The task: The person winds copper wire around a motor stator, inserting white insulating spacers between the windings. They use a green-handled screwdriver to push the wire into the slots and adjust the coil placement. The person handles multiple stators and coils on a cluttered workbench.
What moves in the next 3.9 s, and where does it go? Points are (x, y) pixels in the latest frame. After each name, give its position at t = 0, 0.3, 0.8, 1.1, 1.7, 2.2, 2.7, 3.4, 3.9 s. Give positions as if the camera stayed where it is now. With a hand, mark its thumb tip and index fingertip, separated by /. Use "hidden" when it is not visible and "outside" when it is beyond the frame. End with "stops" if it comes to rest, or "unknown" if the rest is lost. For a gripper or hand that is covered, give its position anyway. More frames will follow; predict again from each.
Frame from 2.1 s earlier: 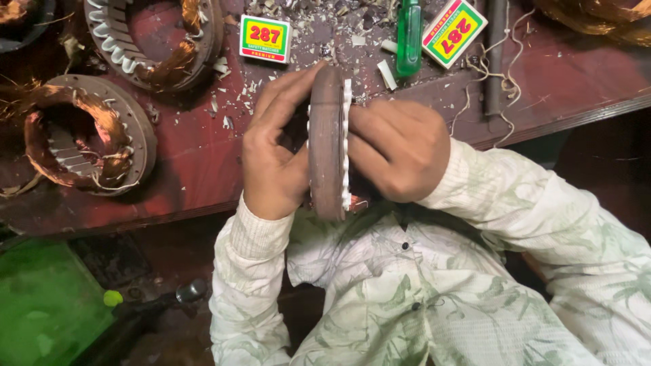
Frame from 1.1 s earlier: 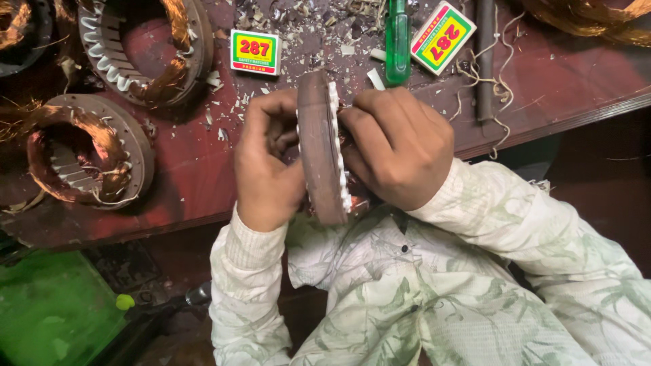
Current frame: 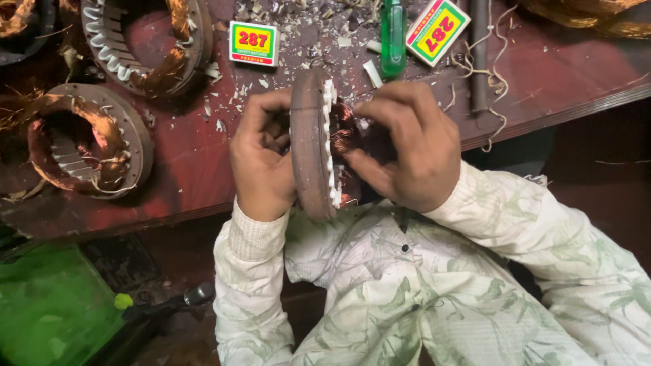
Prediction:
brown ring stator with white slot liners: (315, 144) (318, 145) (329, 143) (332, 146) (323, 143) (313, 140) (324, 144) (319, 150) (317, 151)
copper wire coil: (343, 130) (344, 136) (345, 136) (346, 136) (347, 136) (337, 130) (347, 129) (342, 159) (341, 164)
left hand: (319, 133)/(296, 106) (321, 136)/(298, 130) (322, 127)/(303, 96) (314, 128)/(304, 91) (320, 125)/(300, 105) (323, 122)/(298, 93) (325, 126)/(300, 94) (328, 133)/(294, 109) (321, 130)/(298, 127)
right hand: (348, 149)/(359, 108) (352, 133)/(349, 101) (349, 145)/(353, 107) (352, 138)/(347, 120) (357, 144)/(350, 104) (346, 134)/(342, 103) (345, 153)/(342, 127) (357, 166)/(347, 141) (356, 160)/(356, 129)

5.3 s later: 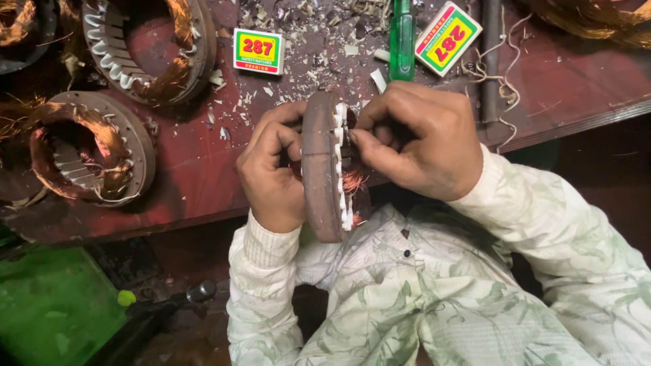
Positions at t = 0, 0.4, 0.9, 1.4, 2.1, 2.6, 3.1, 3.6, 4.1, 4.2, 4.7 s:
brown ring stator with white slot liners: (327, 167) (325, 171) (322, 169) (319, 170) (329, 166) (328, 171) (346, 160) (334, 172) (338, 173) (338, 172) (348, 171)
copper wire coil: (351, 181) (350, 182) (347, 178) (345, 176) (350, 159) (350, 150) (317, 143) (342, 151) (316, 145) (314, 143) (322, 139)
left hand: (325, 141)/(292, 157) (328, 144)/(292, 156) (328, 139)/(303, 129) (331, 150)/(316, 146) (314, 140)/(298, 132) (304, 151)/(293, 133) (378, 257)/(318, 195) (368, 236)/(313, 197) (363, 227)/(319, 199) (361, 226)/(319, 198) (365, 226)/(325, 197)
right hand: (357, 136)/(365, 127) (353, 130)/(364, 117) (363, 125)/(367, 112) (374, 153)/(359, 140) (364, 160)/(359, 138) (371, 155)/(362, 137) (393, 192)/(378, 177) (393, 189)/(376, 165) (365, 187)/(362, 167) (362, 186)/(360, 163) (361, 190)/(355, 162)

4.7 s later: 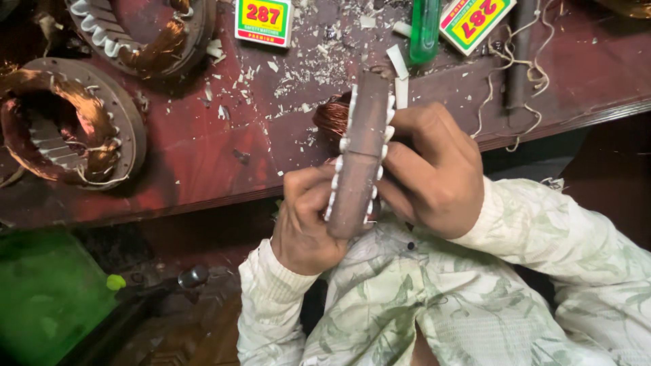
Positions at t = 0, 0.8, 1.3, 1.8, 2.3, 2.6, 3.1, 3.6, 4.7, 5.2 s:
brown ring stator with white slot liners: (360, 154) (362, 151) (359, 150) (362, 152) (368, 152) (383, 151) (369, 140) (376, 129) (396, 134) (395, 125)
copper wire coil: (335, 117) (341, 116) (331, 117) (336, 120) (343, 121) (349, 125) (331, 121) (325, 133) (357, 146) (320, 182)
left hand: (374, 214)/(335, 181) (375, 212)/(331, 182) (371, 208)/(330, 184) (376, 212)/(329, 186) (378, 213)/(336, 185) (383, 207)/(343, 182) (394, 214)/(346, 180) (410, 202)/(372, 172) (374, 190)/(360, 145) (322, 226)/(310, 213)
right hand: (374, 175)/(372, 143) (393, 175)/(387, 146) (369, 173)/(361, 139) (376, 174)/(374, 145) (385, 175)/(377, 139) (381, 175)/(373, 134) (392, 154)/(384, 141) (423, 203)/(433, 130) (420, 216)/(532, 20) (415, 167)/(521, 72)

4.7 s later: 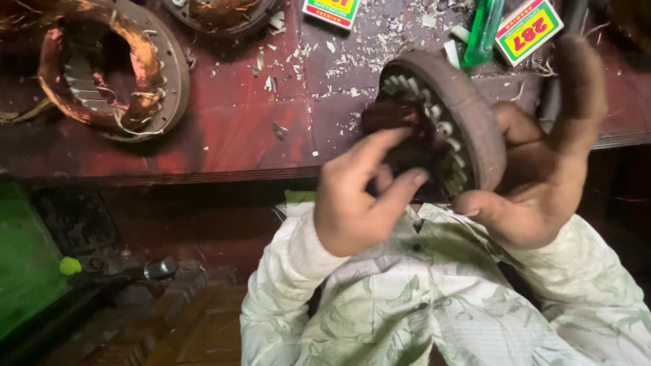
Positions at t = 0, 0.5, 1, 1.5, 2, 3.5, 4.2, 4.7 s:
brown ring stator with white slot liners: (446, 127) (449, 117) (447, 120) (459, 120) (443, 117) (458, 113) (461, 121) (444, 125)
copper wire coil: (397, 137) (347, 170) (345, 135) (351, 147) (340, 138) (339, 134) (368, 161) (368, 164)
left hand: (405, 182)/(401, 136) (341, 214)/(335, 199) (370, 176)/(330, 127) (383, 170)/(377, 133) (385, 166)/(375, 121) (378, 177)/(398, 140) (361, 144)/(363, 104) (345, 133)/(357, 85)
right hand: (461, 206)/(588, 43) (458, 160)/(585, 80) (453, 156)/(531, 105) (501, 158)/(541, 85) (469, 165)/(521, 101) (496, 156)/(536, 95) (499, 162)/(536, 100) (469, 170)/(516, 110)

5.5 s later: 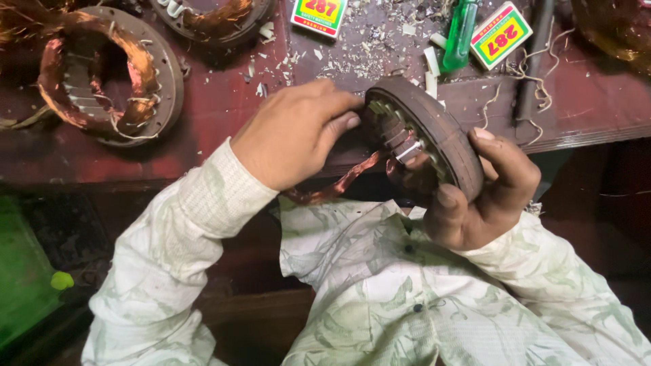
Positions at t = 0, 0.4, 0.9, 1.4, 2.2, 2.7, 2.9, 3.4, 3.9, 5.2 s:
brown ring stator with white slot liners: (423, 138) (431, 129) (432, 131) (425, 133) (430, 138) (420, 153) (437, 142) (455, 116) (460, 120) (426, 151)
copper wire coil: (325, 168) (329, 160) (331, 161) (321, 163) (332, 86) (354, 87) (362, 74) (370, 52) (374, 58) (371, 111)
left hand: (350, 121)/(354, 104) (341, 126)/(346, 106) (318, 149)/(327, 115) (298, 147)/(321, 127) (437, 190)/(400, 86) (415, 207)/(389, 133) (446, 185)/(415, 116) (468, 133)/(443, 89) (471, 138)/(447, 98) (426, 190)/(391, 131)
right hand: (439, 191)/(488, 137) (450, 181)/(497, 124) (455, 180)/(497, 127) (447, 181)/(491, 131) (449, 192)/(450, 170) (421, 190)/(417, 165) (433, 181)/(426, 157) (447, 166)/(431, 142) (424, 171)/(425, 158) (436, 183)/(439, 166)

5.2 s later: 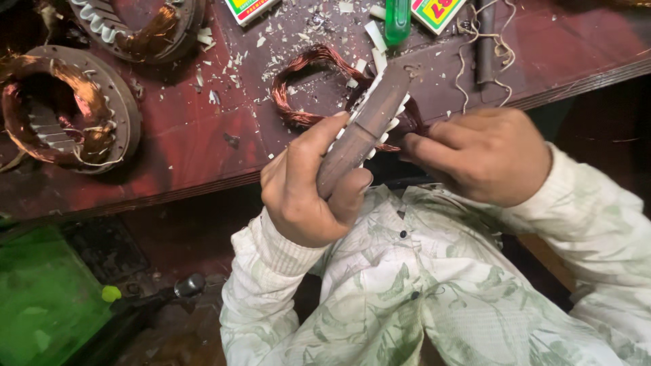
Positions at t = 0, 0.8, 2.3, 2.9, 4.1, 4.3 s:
brown ring stator with white slot liners: (364, 130) (353, 138) (345, 146) (347, 142) stops
left hand: (367, 170)/(330, 117) (354, 192)/(319, 143) (337, 151)/(335, 120) (345, 152)/(338, 111) (337, 154)/(336, 111) (335, 155)/(334, 113)
right hand: (412, 159)/(410, 141) (384, 153)/(381, 134) (391, 141)/(382, 113) (376, 136)/(379, 113) (381, 143)/(384, 116) (390, 152)/(384, 115)

